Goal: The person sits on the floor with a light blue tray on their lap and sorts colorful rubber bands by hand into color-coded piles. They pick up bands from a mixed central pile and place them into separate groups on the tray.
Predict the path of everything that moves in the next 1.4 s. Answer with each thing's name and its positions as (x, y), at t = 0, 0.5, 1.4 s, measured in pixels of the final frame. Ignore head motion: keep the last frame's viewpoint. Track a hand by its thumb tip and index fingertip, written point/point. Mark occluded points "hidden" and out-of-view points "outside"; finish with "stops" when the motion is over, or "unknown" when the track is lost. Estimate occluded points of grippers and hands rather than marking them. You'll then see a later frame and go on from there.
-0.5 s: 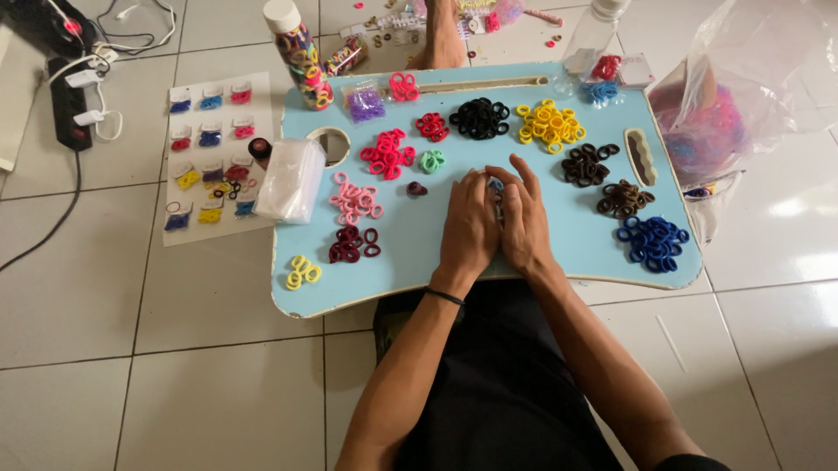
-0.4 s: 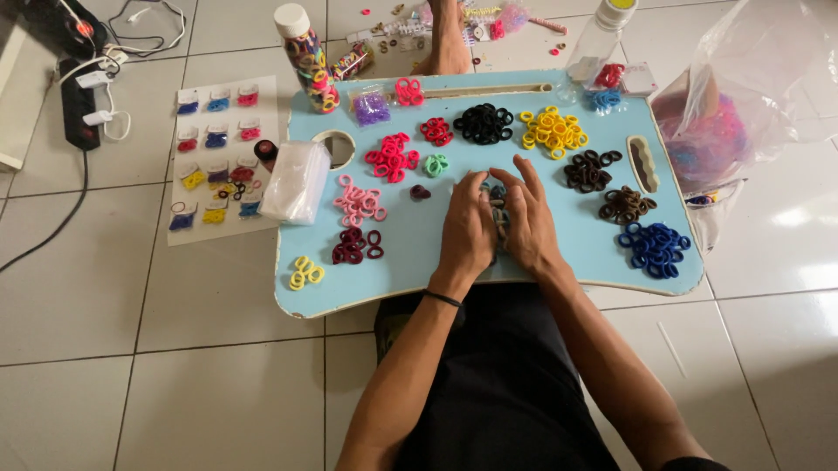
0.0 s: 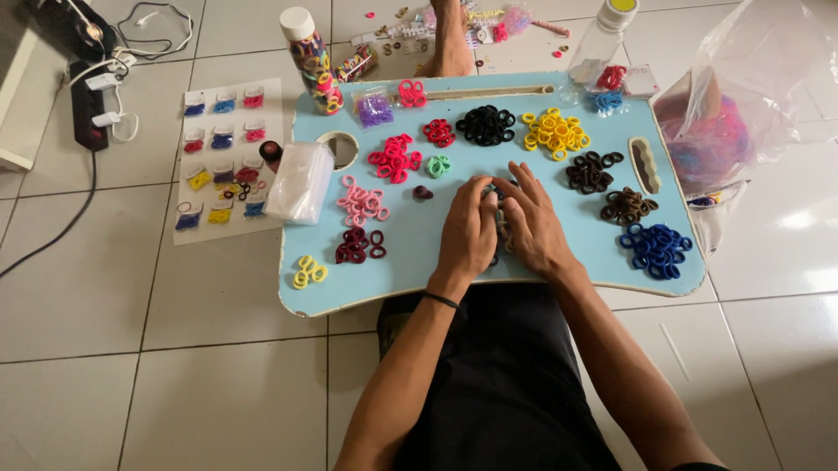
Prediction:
left hand: (492, 196)/(488, 176) (499, 197)/(489, 174) (297, 200)/(292, 185)

